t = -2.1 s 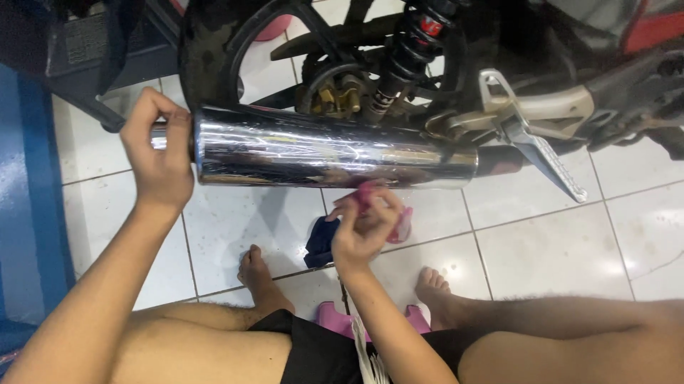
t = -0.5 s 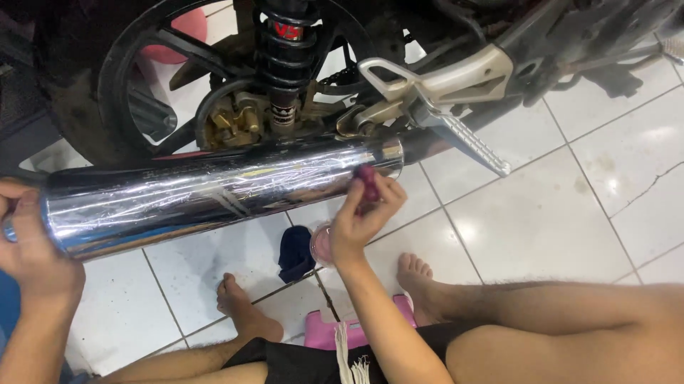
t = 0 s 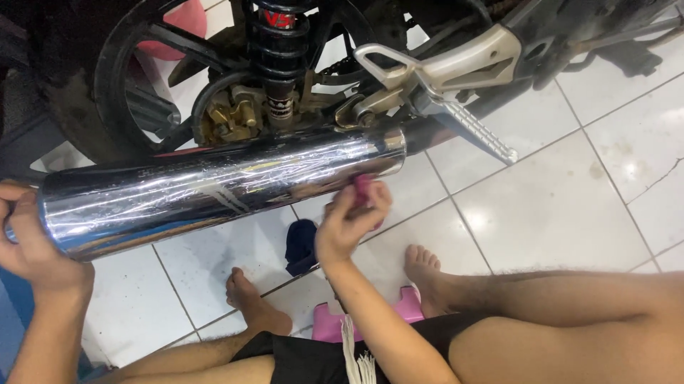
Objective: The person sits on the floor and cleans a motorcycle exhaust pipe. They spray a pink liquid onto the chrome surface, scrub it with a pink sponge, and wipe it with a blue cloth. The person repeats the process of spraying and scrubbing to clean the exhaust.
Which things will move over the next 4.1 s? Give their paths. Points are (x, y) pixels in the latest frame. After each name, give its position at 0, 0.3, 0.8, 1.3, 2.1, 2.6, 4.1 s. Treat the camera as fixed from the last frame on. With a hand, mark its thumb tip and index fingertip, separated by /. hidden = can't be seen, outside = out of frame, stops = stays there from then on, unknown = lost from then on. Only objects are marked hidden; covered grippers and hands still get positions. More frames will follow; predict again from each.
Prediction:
pink sponge: (363, 189) (381, 179) (395, 177) (357, 182) (349, 157) (329, 154) (243, 167)
left hand: (27, 198)/(37, 205) (24, 202)/(33, 207) (25, 197)/(40, 208) (25, 198)/(39, 210) (27, 199)/(38, 212) (34, 197)/(48, 210) (331, 354)/(330, 316)
right hand: (351, 191)/(364, 188) (371, 180)/(385, 178) (387, 180)/(402, 175) (345, 184)/(356, 177) (341, 161)/(358, 146) (329, 161)/(337, 143) (242, 170)/(241, 154)

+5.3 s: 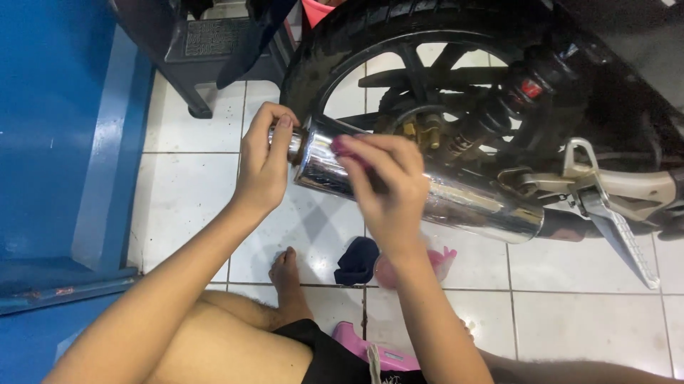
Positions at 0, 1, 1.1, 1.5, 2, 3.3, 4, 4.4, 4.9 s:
pink sponge: (344, 147) (367, 198) (360, 187) (324, 175) (325, 196) (418, 170) (437, 188) (454, 194) (452, 197)
right hand: (340, 155)/(342, 139) (362, 195)/(360, 197) (355, 188)/(355, 188) (325, 179)/(323, 175) (322, 196)/(316, 200) (417, 181)/(426, 161) (439, 201)/(449, 185) (450, 204)/(464, 189) (447, 207)/(461, 195)

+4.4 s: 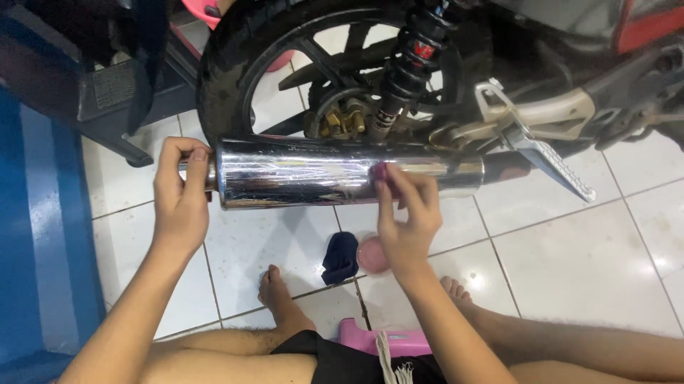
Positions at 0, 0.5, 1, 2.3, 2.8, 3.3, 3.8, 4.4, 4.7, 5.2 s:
pink sponge: (381, 173) (381, 175) (384, 190) (424, 180) (418, 203) (425, 203) (402, 209) (403, 207) (410, 208) (393, 215)
left hand: (193, 150)/(205, 153) (196, 153)/(204, 155) (197, 154)/(203, 155) (185, 152)/(191, 155) (187, 159)/(195, 159) (189, 157)/(197, 159) (185, 157)/(196, 161) stops
right hand: (382, 182)/(387, 165) (380, 186)/(387, 171) (384, 202)/(393, 189) (422, 187)/(430, 176) (405, 208)/(424, 198) (416, 205)/(433, 201) (392, 213)/(409, 208) (396, 207)/(402, 207) (405, 208)/(413, 206) (390, 217)/(394, 215)

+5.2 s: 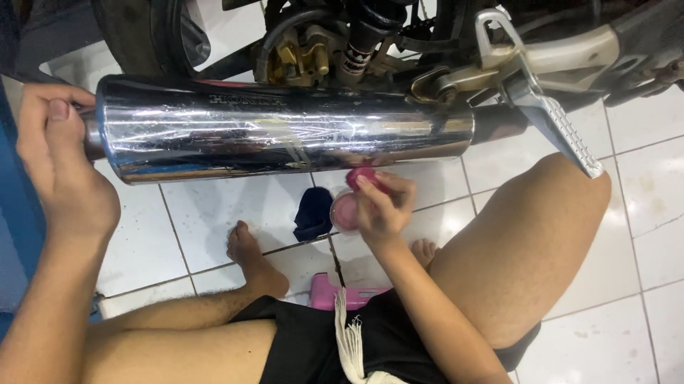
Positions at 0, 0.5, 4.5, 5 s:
pink sponge: (362, 179) (382, 174) hidden hidden
dark blue cloth: (313, 213) (313, 213) (308, 198) (306, 200)
right hand: (360, 180)/(363, 180) (382, 173)/(389, 175) (312, 216)/(312, 203) (317, 213)/(322, 204)

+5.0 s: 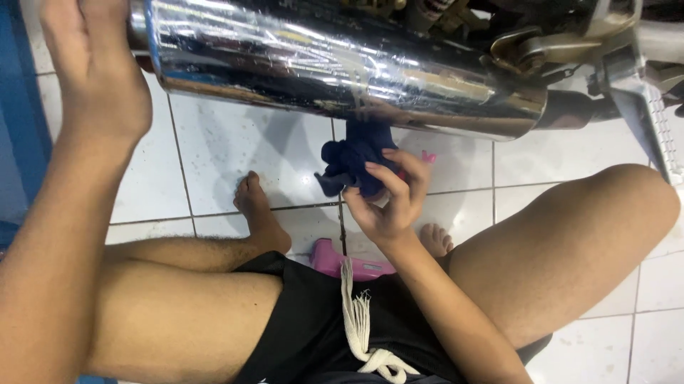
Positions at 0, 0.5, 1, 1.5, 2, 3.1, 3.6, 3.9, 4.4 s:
dark blue cloth: (359, 160) (361, 110) (357, 108) (381, 114) (399, 100) (405, 107) (449, 107) (464, 112) (495, 125)
left hand: outside outside outside outside/(124, 13) outside/(138, 10) outside/(138, 4) outside/(132, 7) outside/(130, 10) outside/(118, 7)
right hand: (360, 178)/(372, 169) (339, 147)/(390, 86) (345, 120)/(367, 83) (352, 125)/(384, 94) (405, 93)/(431, 42) (415, 121)/(428, 76) (455, 127)/(455, 95) (443, 127)/(463, 96) (495, 154)/(498, 120)

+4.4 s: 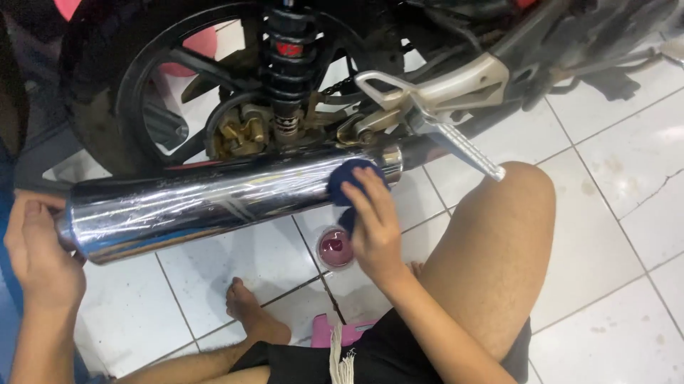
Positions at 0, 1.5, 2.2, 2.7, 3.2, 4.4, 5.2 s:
dark blue cloth: (351, 187) (360, 189) (361, 198) (325, 207) (307, 213) (270, 231) (206, 250)
left hand: (34, 206)/(66, 214) (41, 207)/(70, 215) (39, 207)/(74, 212) (34, 205)/(73, 209) (32, 205)/(74, 205) (18, 205)/(66, 211) (19, 208)/(68, 209)
right hand: (366, 205)/(346, 185) (365, 198)/(369, 176) (367, 202)/(372, 185) (332, 215)/(328, 202) (307, 209)/(297, 208) (270, 222)/(258, 225) (210, 239)/(184, 249)

